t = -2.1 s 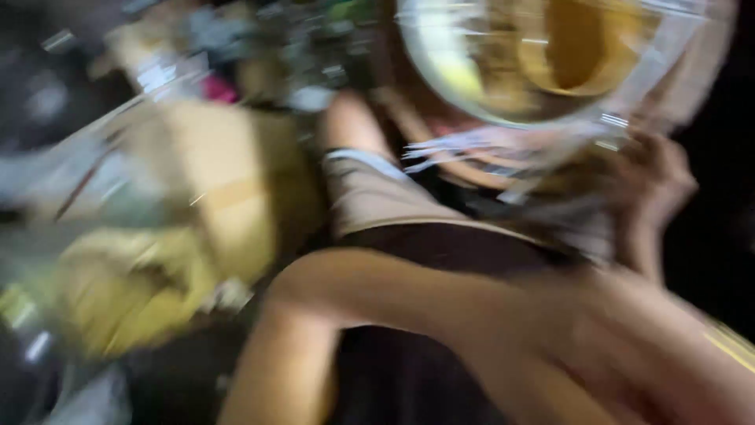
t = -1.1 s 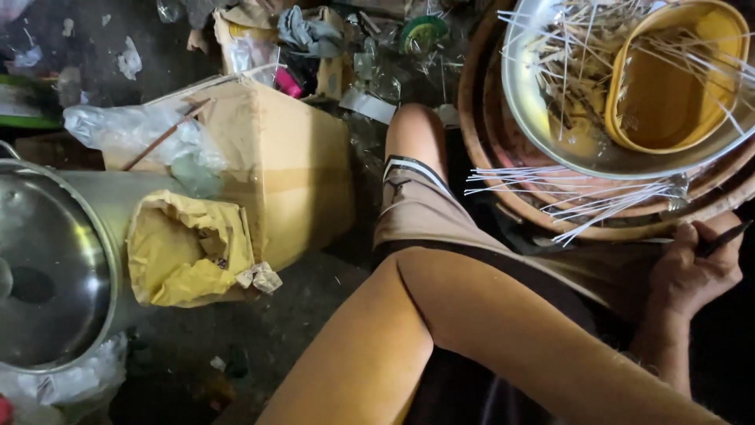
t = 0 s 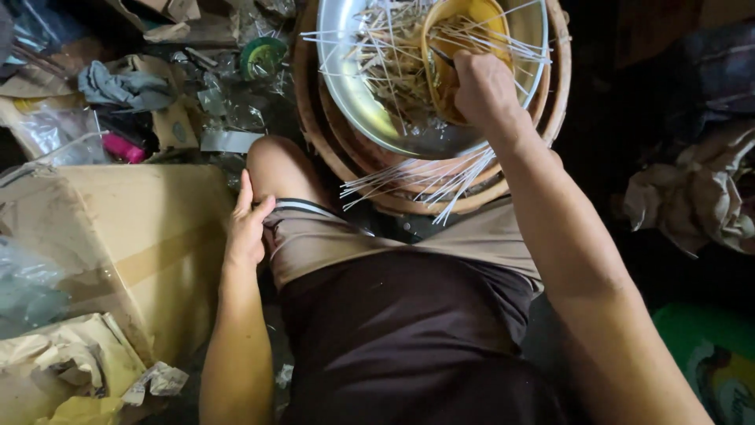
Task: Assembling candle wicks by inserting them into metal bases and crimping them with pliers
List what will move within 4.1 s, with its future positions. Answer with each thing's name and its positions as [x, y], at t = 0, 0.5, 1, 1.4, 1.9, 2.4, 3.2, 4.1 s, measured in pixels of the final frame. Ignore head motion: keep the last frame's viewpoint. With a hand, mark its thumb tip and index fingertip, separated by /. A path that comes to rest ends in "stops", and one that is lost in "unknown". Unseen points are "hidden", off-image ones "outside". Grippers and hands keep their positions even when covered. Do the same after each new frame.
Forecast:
dark needle-nose pliers: [448, 60] [439, 62] [470, 67] [467, 151] [457, 198] [450, 193] [440, 205] [475, 194]
white candle wick: hidden hidden hidden hidden [442, 190] [437, 188] [433, 197] [438, 206]
small metal wick base: hidden hidden hidden [451, 126] [449, 187] [438, 185] [434, 193] [442, 205]
left hand: [271, 196]/[246, 172] [268, 206]/[245, 188] [259, 227]/[233, 207] [434, 191]/[433, 182] [439, 189]/[442, 199] [433, 188]/[438, 195] [438, 192]/[439, 204] [440, 215]/[439, 212]
right hand: [472, 82]/[464, 76] [458, 71]/[460, 74] [470, 76]/[468, 80] [438, 197]/[445, 180] [449, 212]/[457, 208] [443, 205]/[450, 191] [432, 218]/[438, 230] [442, 207]/[441, 198]

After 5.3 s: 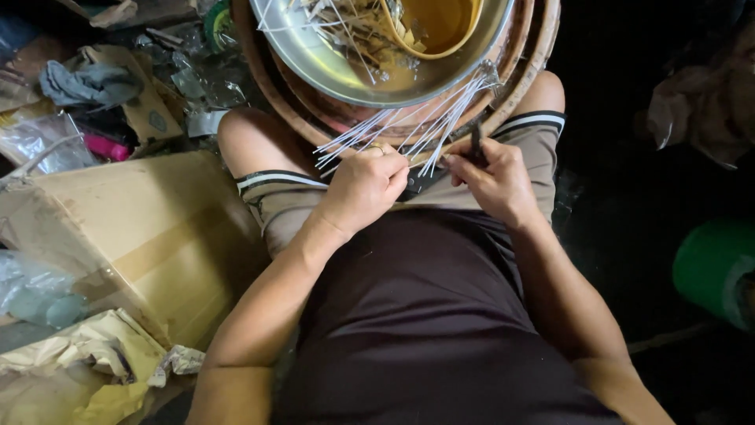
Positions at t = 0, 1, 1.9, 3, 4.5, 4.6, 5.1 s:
dark needle-nose pliers: [477, 145] [453, 161] [452, 162] [431, 188] [425, 182] [424, 182] [453, 156]
white candle wick: [410, 165] [375, 190] [423, 186] [413, 191] [408, 181] [407, 182] [418, 165]
small metal wick base: hidden [422, 173] hidden [414, 193] [409, 182] [409, 183] [421, 169]
left hand: [404, 166]/[395, 179] [416, 177]/[415, 176] [426, 184]/[415, 193] [408, 188]/[401, 194] [400, 178]/[405, 182] [399, 178]/[406, 179] [416, 164]/[421, 164]
right hand: [448, 160]/[446, 156] [428, 175]/[426, 172] [427, 186]/[428, 195] [432, 199]/[444, 187] [429, 194]/[443, 185] [427, 193]/[439, 183] [425, 169]/[427, 174]

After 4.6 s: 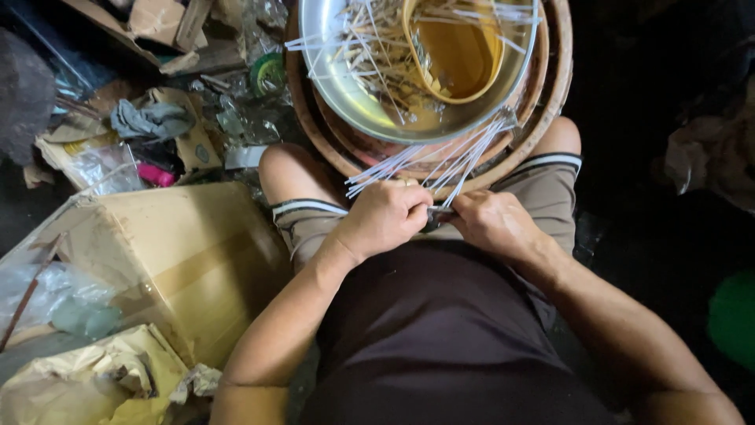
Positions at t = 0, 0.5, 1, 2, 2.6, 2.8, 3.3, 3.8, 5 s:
dark needle-nose pliers: [446, 211] [473, 187] [513, 127] [527, 167] [479, 163] [476, 162] [444, 84] [428, 55] [445, 164]
white candle wick: [431, 209] [442, 194] [472, 157] hidden hidden hidden hidden hidden hidden
white candle wick: hidden hidden hidden hidden [417, 190] [415, 197] [397, 191] [377, 195] [392, 156]
small metal wick base: [432, 210] [444, 198] [503, 112] hidden hidden hidden hidden hidden hidden
left hand: [424, 204]/[430, 206] [440, 193]/[444, 192] [427, 206]/[427, 201] [393, 172]/[387, 177] [400, 194]/[395, 204] [400, 199]/[396, 209] [402, 192]/[403, 197] [376, 203]/[374, 209] [410, 161]/[416, 182]
right hand: [448, 221]/[460, 212] [447, 198]/[449, 203] [507, 135]/[524, 139] [509, 169]/[513, 163] [446, 178]/[447, 178] [440, 180]/[443, 182] [424, 99]/[453, 106] [455, 73]/[450, 71] [435, 179]/[440, 192]

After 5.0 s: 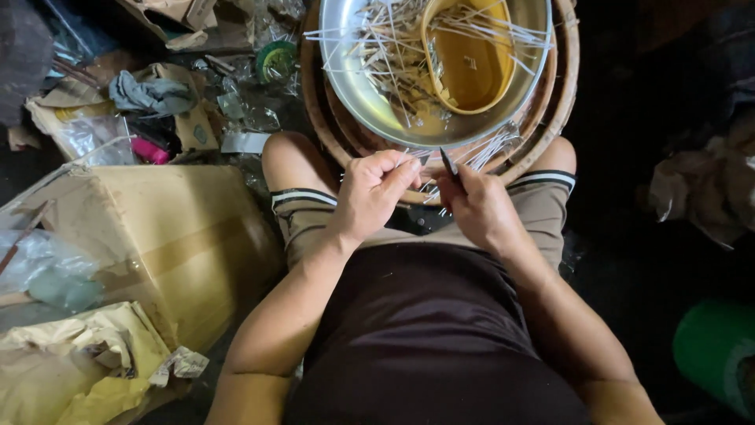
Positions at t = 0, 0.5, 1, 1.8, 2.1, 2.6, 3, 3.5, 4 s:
dark needle-nose pliers: [451, 169] [437, 174] [436, 179] [472, 166] [479, 164] [465, 181] [460, 194] [458, 190] [448, 205]
white candle wick: [403, 155] [412, 161] [414, 166] [405, 171] [445, 172] [441, 175] [436, 181] [435, 188] [426, 197]
small metal wick base: [441, 149] [426, 164] [423, 166] [435, 181] [444, 183] [433, 195] [432, 197] stops
left hand: [420, 162]/[424, 183] [428, 171]/[428, 189] [423, 167]/[419, 189] [438, 184]/[432, 183] [432, 186]/[434, 184] [425, 197]/[435, 183] [429, 202]/[433, 200] [426, 203]/[420, 211] [414, 197]/[417, 207]
right hand: [440, 183]/[443, 195] [432, 187]/[442, 182] [427, 194]/[444, 190] [439, 184]/[437, 181] [443, 183]/[443, 184] [438, 195]/[438, 192] [435, 197]/[432, 198] [435, 203]/[435, 210] [438, 213]/[453, 213]

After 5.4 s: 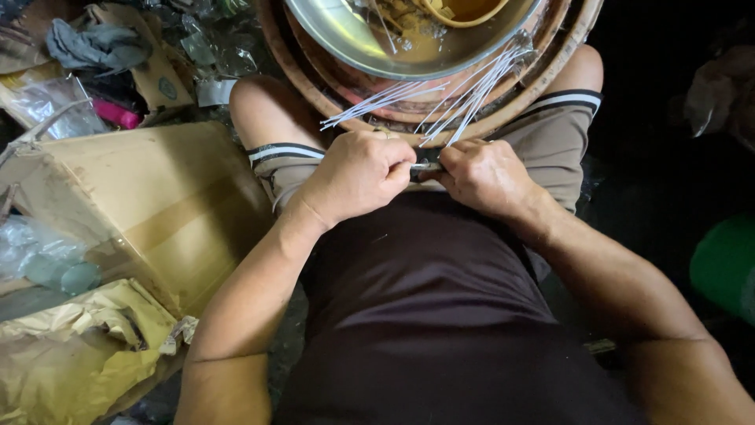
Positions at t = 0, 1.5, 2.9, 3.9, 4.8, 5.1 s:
dark needle-nose pliers: [433, 168] [508, 10] outside [416, 120] [418, 154] [456, 103]
white candle wick: hidden hidden [333, 117] [362, 103] [382, 122] [382, 116]
small metal wick base: hidden hidden outside [397, 107] [410, 132] [426, 132]
left hand: [409, 159]/[402, 172] [363, 115]/[370, 119] [344, 133]/[356, 130] [395, 109]/[403, 132] [396, 113]/[393, 114] [428, 134]/[424, 140]
right hand: [435, 176]/[452, 168] [499, 20]/[510, 24] outside [418, 136]/[417, 116] [410, 138]/[408, 153] [425, 127]/[424, 129]

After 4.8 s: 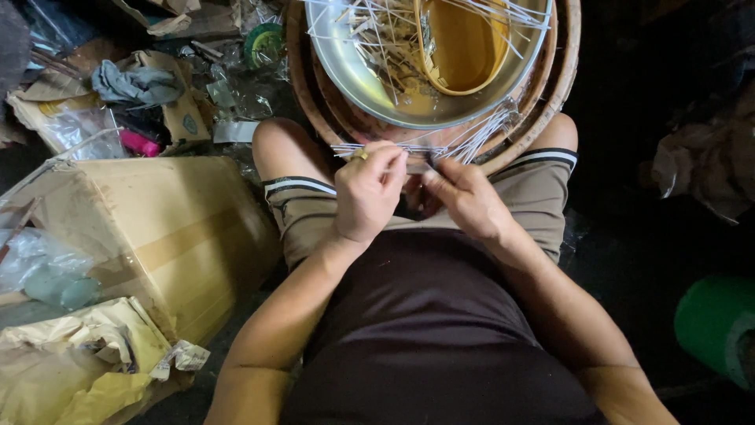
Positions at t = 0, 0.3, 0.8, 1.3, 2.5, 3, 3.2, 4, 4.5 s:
dark needle-nose pliers: [420, 189] [453, 148] [480, 140] [458, 158] [450, 169] [429, 201] [428, 205] [454, 183] [510, 135]
white candle wick: [392, 159] [392, 154] [421, 165] [417, 173] [387, 193] [413, 200] [414, 204] [422, 190] [467, 152]
small metal wick base: [414, 169] [428, 170] [450, 153] [433, 173] [425, 188] [414, 201] [416, 204] [425, 190] [502, 115]
left hand: [404, 153]/[401, 153] [430, 171]/[426, 176] [412, 176]/[411, 185] [409, 183]/[411, 175] [419, 188]/[423, 188] [407, 192]/[406, 201] [408, 197]/[406, 205] [419, 190]/[426, 188] [421, 191]/[415, 199]
right hand: [414, 174]/[411, 187] [427, 166]/[426, 168] [452, 152]/[449, 161] [440, 169]/[440, 175] [428, 185]/[429, 197] [437, 213]/[432, 185] [433, 214]/[434, 195] [441, 196]/[441, 199] [503, 137]/[514, 146]

